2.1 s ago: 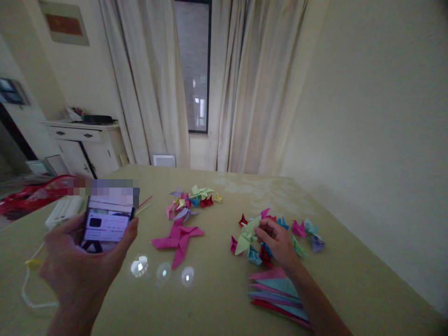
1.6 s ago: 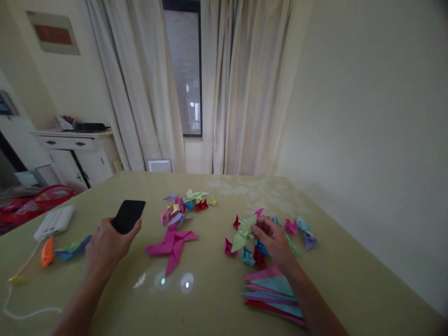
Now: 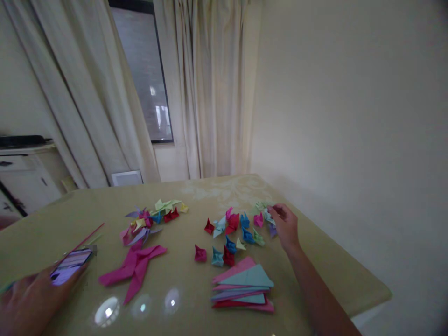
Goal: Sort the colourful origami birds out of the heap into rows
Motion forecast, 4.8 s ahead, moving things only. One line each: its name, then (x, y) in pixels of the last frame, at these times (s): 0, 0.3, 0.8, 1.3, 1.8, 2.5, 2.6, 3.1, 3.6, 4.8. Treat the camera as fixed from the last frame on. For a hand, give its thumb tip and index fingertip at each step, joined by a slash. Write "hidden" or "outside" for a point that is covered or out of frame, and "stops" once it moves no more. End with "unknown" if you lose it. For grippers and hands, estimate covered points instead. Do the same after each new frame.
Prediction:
light green origami bird: (264, 210) (247, 199) (242, 206) (245, 202) stops
light blue origami bird: (220, 227) (220, 227) (220, 227) (219, 228) (223, 216) stops
bright pink origami bird: (229, 215) (229, 215) (229, 215) (228, 215) (229, 214) (230, 217) (223, 203) stops
red origami bird: (233, 223) (233, 223) (233, 223) (233, 223) (233, 223) (233, 223) (233, 223) (229, 211) (227, 202) (227, 202)
blue origami bird: (244, 221) (244, 221) (244, 221) (244, 221) (244, 221) (244, 221) (244, 221) (244, 221) (244, 221) (240, 213)
dark red origami flower: (209, 227) (209, 227) (209, 227) (208, 234) (206, 243) (220, 239) (220, 239) (223, 241) (224, 243) (222, 247)
magenta origami flower: (200, 254) (200, 254) (200, 254) (200, 254) (200, 254) (200, 254) (204, 261) (222, 257) (224, 257) (224, 260)
right hand: (268, 206)/(270, 209) (251, 193)/(252, 194) (246, 202)/(245, 203) (221, 222)/(219, 209) (225, 213)/(224, 210) (233, 212)/(231, 212) (236, 209)/(235, 208) (233, 210)/(232, 210) (249, 202)/(249, 198) (244, 215)/(241, 215)

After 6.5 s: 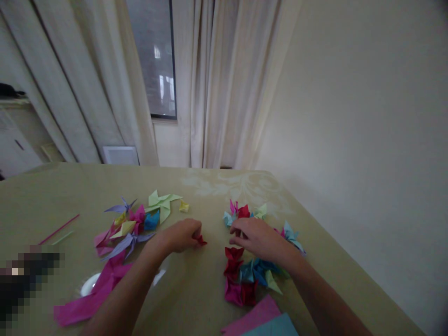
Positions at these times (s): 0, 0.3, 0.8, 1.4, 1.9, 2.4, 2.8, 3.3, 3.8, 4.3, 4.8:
dark red origami flower: (201, 241) (226, 227) (233, 235) (252, 254) stops
yellow origami flower: (184, 206) (184, 206) (184, 206) (205, 230) (234, 226) (252, 280) stops
blue origami bird: (151, 221) (151, 221) (151, 221) (151, 221) (151, 221) (160, 221) (236, 231) (235, 208) (257, 199) (261, 213) (268, 232)
magenta origami bird: (138, 218) (138, 218) (138, 218) (138, 218) (138, 218) (138, 218) (138, 218) (155, 212) (173, 205) (228, 222) (252, 210)
left hand: (193, 246)/(195, 240) (229, 235)/(222, 235) (212, 227)/(214, 218) (200, 235)/(203, 232) (226, 229)/(224, 222) (159, 219)/(164, 219) (231, 231)/(232, 233) (144, 214)/(147, 212) (174, 197)/(176, 197) (225, 216)/(226, 217) (177, 213)/(180, 206)
right hand: (231, 242)/(231, 239) (226, 237)/(225, 233) (238, 233)/(236, 232) (242, 236)/(240, 228) (232, 235)/(235, 226) (238, 255)/(238, 249) (226, 232)/(228, 227) (238, 214)/(238, 215) (258, 203)/(260, 205) (244, 215)/(241, 214) (254, 212)/(255, 214)

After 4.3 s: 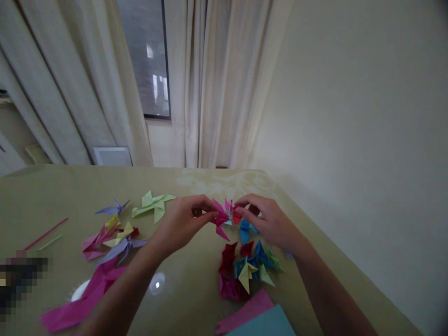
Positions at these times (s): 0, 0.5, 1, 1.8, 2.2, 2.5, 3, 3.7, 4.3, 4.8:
blue origami bird: (255, 211) (261, 227) stops
magenta origami bird: (221, 218) (245, 207) (253, 223) stops
pale yellow origami flower: (122, 234) (128, 231) (132, 229) (228, 241) (241, 252) stops
small red origami piece: (134, 232) (134, 232) (134, 232) (154, 228) (159, 226) (209, 229) (236, 229) (238, 259) stops
light green paper pinwheel: (155, 204) (155, 204) (155, 204) (155, 204) (155, 204) (155, 204) (152, 203) (176, 201) (247, 190) (252, 200)
light pink origami bird: (96, 245) (96, 245) (96, 245) (96, 245) (96, 245) (96, 245) (96, 245) (96, 245) (96, 245) (105, 240)
left hand: (218, 213)/(219, 214) (172, 213)/(175, 206) (141, 223)/(138, 223) (188, 213)/(188, 213) (153, 224)/(156, 225) (202, 226)/(206, 230) (176, 211)/(175, 200) (169, 202)/(168, 205) (207, 198)/(204, 190) (120, 235)/(117, 232)
right hand: (237, 212)/(235, 211) (247, 209)/(248, 211) (253, 199)/(256, 207) (224, 231)/(226, 235) (244, 234)/(244, 238) (221, 234)/(221, 227) (243, 229)/(243, 234) (245, 212)/(244, 214) (248, 189)/(248, 193) (261, 193)/(271, 182)

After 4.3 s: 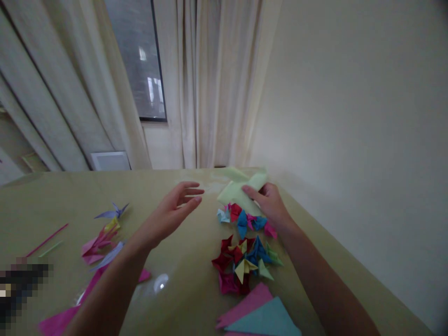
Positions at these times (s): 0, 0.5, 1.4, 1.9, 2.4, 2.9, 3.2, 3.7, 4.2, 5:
light green paper pinwheel: (242, 187) (249, 197) stops
light pink origami bird: (96, 247) (105, 243) (121, 235) (192, 261) (234, 206) (231, 210) (230, 213) (226, 218) hidden hidden
purple origami bird: (111, 256) (111, 256) (111, 256) (111, 256) (132, 253) (141, 249) (139, 246) (168, 260) (207, 291) (236, 227)
pink origami flower: hidden hidden hidden (98, 269) (98, 269) (98, 269) (98, 269) (98, 269) (98, 269) (139, 245)
left hand: (202, 196)/(199, 188) (120, 237)/(117, 234) (126, 234)/(130, 232) (182, 261)/(180, 244) (139, 250)/(135, 242) (152, 242)/(152, 236) (147, 242)/(149, 232) (172, 258)/(176, 235) (198, 295)/(195, 245) (155, 243)/(155, 233)
right hand: (243, 186)/(244, 190) (258, 190)/(267, 178) (210, 225)/(209, 219) (199, 250)/(195, 254) (241, 201)/(239, 201) (216, 227)/(214, 225) (212, 238)/(210, 237) (193, 312)/(196, 285) (217, 291)/(215, 285) (229, 244)/(223, 239)

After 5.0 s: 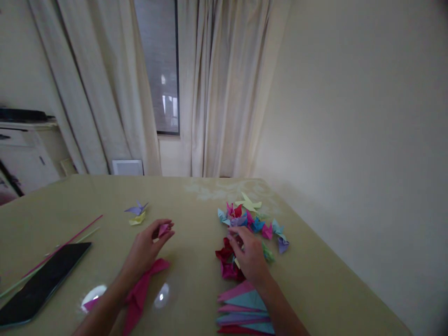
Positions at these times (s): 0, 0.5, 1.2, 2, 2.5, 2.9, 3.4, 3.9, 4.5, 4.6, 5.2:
pink origami flower: (164, 230) (207, 257) (207, 259) (203, 264) hidden hidden hidden hidden (203, 263) stops
large magenta paper pinwheel: (138, 289) (138, 289) (138, 289) (162, 267) (193, 266) (200, 262) (210, 251) (211, 261) (270, 181) (266, 181) (246, 194)
purple origami bird: (137, 209) (137, 209) (137, 209) (137, 209) (137, 209) (137, 209) (137, 209) (137, 209) (136, 210) (137, 208) (149, 204)
left hand: (173, 232)/(172, 225) (209, 257)/(213, 248) (210, 257)/(213, 242) (167, 267)/(173, 261) (191, 247)/(200, 234) (190, 237)/(201, 233) (201, 249)/(203, 238) (201, 249)/(208, 247) (150, 217)/(142, 208) (152, 216)/(145, 207) (153, 210)/(146, 200)
right hand: (231, 236)/(226, 232) (211, 260)/(206, 261) (213, 258)/(208, 257) (212, 260)/(208, 257) (199, 268)/(204, 240) (202, 263)/(205, 255) (211, 254)/(215, 256) (207, 257)/(214, 259) (271, 186)/(269, 183) (266, 188)/(263, 183) (246, 186)/(243, 181)

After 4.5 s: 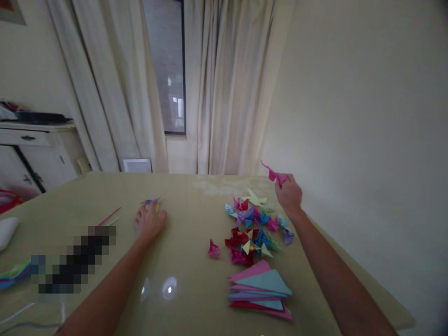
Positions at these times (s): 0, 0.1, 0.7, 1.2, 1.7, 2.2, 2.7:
large magenta paper pinwheel: (276, 175) (272, 175) (254, 187) stops
purple origami bird: (150, 202) (152, 200) (163, 197) (169, 196) (218, 186) (229, 190) (229, 202)
yellow origami bird: hidden hidden hidden hidden (209, 190) (218, 201) (211, 198)
left hand: (164, 209)/(156, 200) (165, 208)/(158, 200) (165, 203)/(159, 193) (171, 195)/(166, 193) (215, 191)/(211, 192) (226, 198)/(223, 201) (215, 187)/(215, 191)
right hand: (277, 180)/(275, 177) (272, 183)/(270, 178) (253, 179)/(250, 175) (249, 180)/(247, 177) (233, 190)/(232, 183) (231, 195)/(229, 192) (231, 201)/(229, 197)

